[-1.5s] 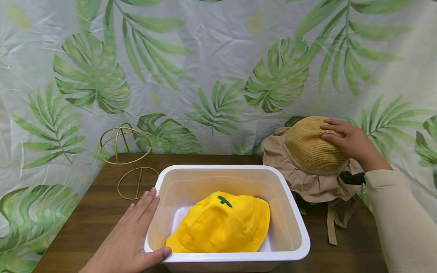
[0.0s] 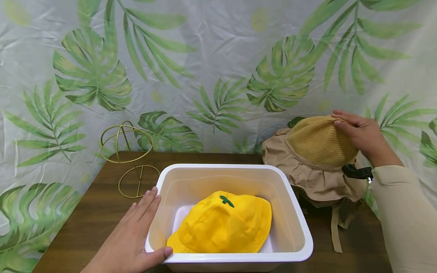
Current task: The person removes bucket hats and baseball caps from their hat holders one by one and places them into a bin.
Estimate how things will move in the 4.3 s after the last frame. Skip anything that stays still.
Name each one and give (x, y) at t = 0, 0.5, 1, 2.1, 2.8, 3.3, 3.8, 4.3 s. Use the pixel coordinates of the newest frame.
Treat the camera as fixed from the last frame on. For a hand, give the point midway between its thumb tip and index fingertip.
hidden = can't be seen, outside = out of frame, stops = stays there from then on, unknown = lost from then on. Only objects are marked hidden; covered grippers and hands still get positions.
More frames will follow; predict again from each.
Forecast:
straw bucket hat with pinkish-beige ruffled brim: (315, 157) (320, 149) (321, 142) (301, 132) (281, 137) (255, 149) (236, 168) (229, 188)
right hand: (335, 119) (346, 107) (347, 97) (327, 80) (303, 80) (281, 86) (250, 109) (233, 138)

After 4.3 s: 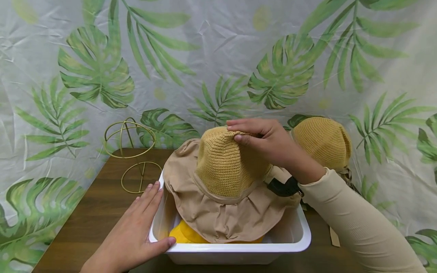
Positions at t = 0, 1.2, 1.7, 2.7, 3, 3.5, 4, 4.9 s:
straw bucket hat with pinkish-beige ruffled brim: (229, 182) (226, 188) (225, 187) (222, 190) (222, 191) (221, 189) (222, 191) (222, 193)
right hand: (234, 133) (218, 191) (213, 195) unknown

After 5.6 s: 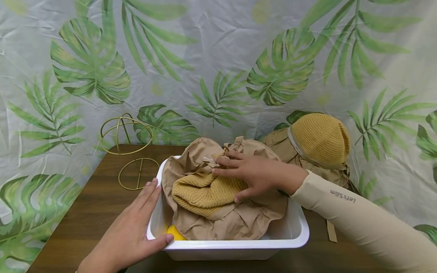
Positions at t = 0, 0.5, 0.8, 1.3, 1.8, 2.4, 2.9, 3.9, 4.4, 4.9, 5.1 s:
straw bucket hat with pinkish-beige ruffled brim: (220, 192) (219, 194) (218, 195) (217, 200) (217, 202) (216, 202) (215, 201) (218, 204) (223, 201) stops
right hand: (226, 185) (223, 195) (217, 198) (214, 207) (215, 209) (216, 201) (200, 197) (201, 198) (229, 166) (266, 155) (282, 149)

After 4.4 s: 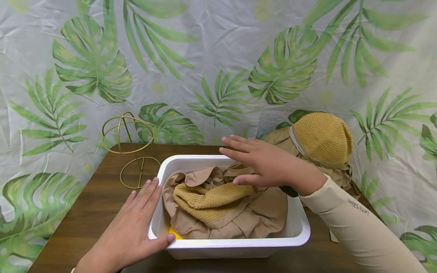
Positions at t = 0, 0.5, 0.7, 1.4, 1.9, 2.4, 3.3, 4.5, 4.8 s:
right hand: (230, 165) (268, 155) (284, 148) (326, 122) (335, 118) stops

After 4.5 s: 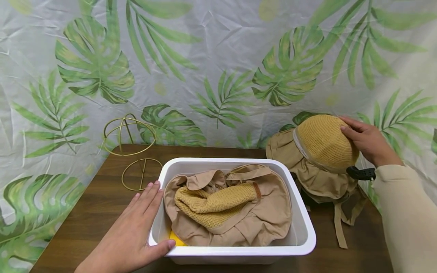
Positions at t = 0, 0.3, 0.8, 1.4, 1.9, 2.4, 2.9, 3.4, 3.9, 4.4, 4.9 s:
straw bucket hat with khaki brim and white band: (319, 155) (319, 154) (319, 154) (319, 152) (320, 149) (328, 144) (332, 134) (314, 134) (267, 139) (251, 127) (238, 107)
right hand: (340, 122) (340, 122) (341, 120) (340, 121) (343, 117) (351, 105) (356, 88) (328, 78) (295, 82) (283, 70) (275, 45)

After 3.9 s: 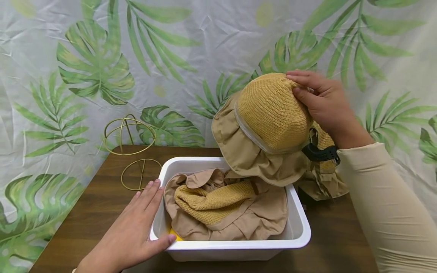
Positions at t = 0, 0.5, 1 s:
straw bucket hat with khaki brim and white band: (264, 128) (250, 122) (238, 105)
right hand: (290, 83) (279, 72) (271, 49)

